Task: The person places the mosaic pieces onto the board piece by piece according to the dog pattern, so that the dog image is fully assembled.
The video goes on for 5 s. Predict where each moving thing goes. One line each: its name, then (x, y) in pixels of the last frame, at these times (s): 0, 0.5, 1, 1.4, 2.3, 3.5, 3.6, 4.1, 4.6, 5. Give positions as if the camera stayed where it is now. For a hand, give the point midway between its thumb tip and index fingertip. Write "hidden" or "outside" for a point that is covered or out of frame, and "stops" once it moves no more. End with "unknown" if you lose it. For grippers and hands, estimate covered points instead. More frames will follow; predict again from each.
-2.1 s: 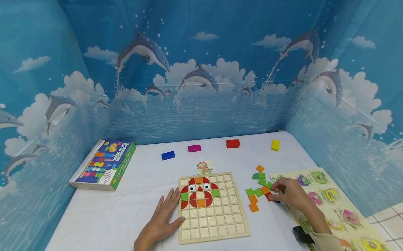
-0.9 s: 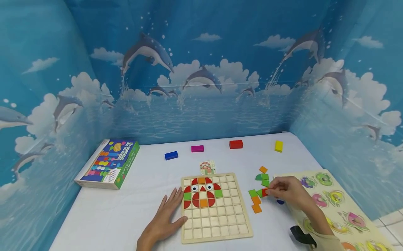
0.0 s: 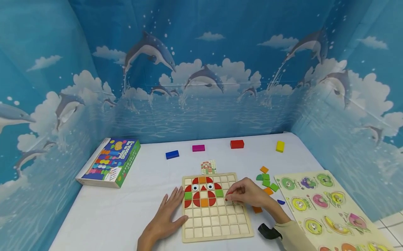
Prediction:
right hand: (233, 198) (229, 199) (226, 195) (225, 196) (225, 198) (226, 202) (226, 202) (226, 201) (248, 179) (267, 172)

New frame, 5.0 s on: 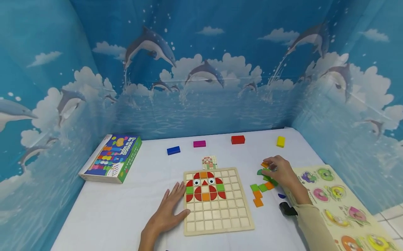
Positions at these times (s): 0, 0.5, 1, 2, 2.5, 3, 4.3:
light green square mosaic piece: (265, 171) (264, 171) (266, 173) (260, 168) (215, 192) (206, 203) (206, 205)
right hand: (268, 167) (265, 170) (274, 173) (267, 168) (223, 189) (213, 200) (223, 198)

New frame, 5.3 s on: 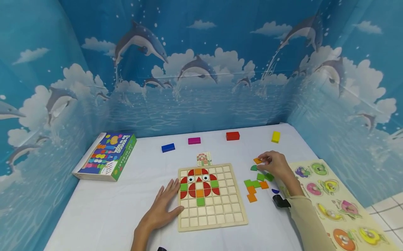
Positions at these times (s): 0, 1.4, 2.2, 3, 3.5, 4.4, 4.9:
orange square mosaic piece: (258, 160) (247, 167) (213, 194) (209, 201) stops
right hand: (264, 162) (255, 165) (221, 191) (217, 199) (215, 198) (246, 186) (256, 197)

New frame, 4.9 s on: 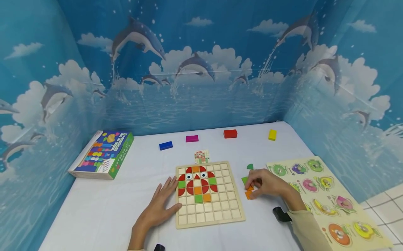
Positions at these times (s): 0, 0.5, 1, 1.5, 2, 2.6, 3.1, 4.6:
orange square mosaic piece: (249, 195) (246, 190) (237, 188) (219, 196) (218, 197) (216, 198) stops
right hand: (253, 194) (251, 192) (241, 186) (225, 193) (223, 195) (221, 196) (221, 196) (255, 167)

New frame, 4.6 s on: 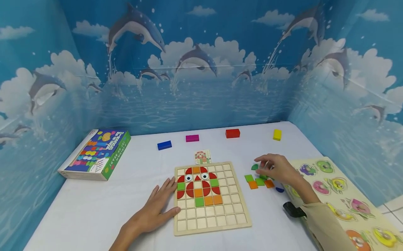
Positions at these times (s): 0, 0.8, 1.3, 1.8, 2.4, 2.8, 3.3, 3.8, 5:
dark green quarter-circle mosaic piece: (255, 167) (256, 168) (228, 189) (225, 199) stops
blue half-circle mosaic piece: (280, 190) (280, 190) (280, 190) (280, 190) (280, 190) (280, 190) (280, 190) (279, 188) (236, 199)
right hand: (261, 168) (262, 170) (234, 188) (232, 198) (233, 200) (257, 190) (287, 190) (286, 190) (241, 197)

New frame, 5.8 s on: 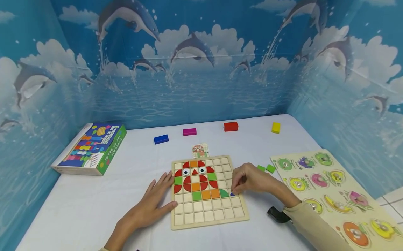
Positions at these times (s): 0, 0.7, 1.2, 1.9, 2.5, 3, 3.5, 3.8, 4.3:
light green square mosaic piece: (247, 171) (247, 171) (247, 171) (247, 171) (248, 171) (237, 174) (199, 199) (198, 205) (198, 206)
right hand: (237, 194) (235, 192) (247, 173) (258, 168) (251, 173) (240, 172) (204, 197) (202, 202) (201, 204)

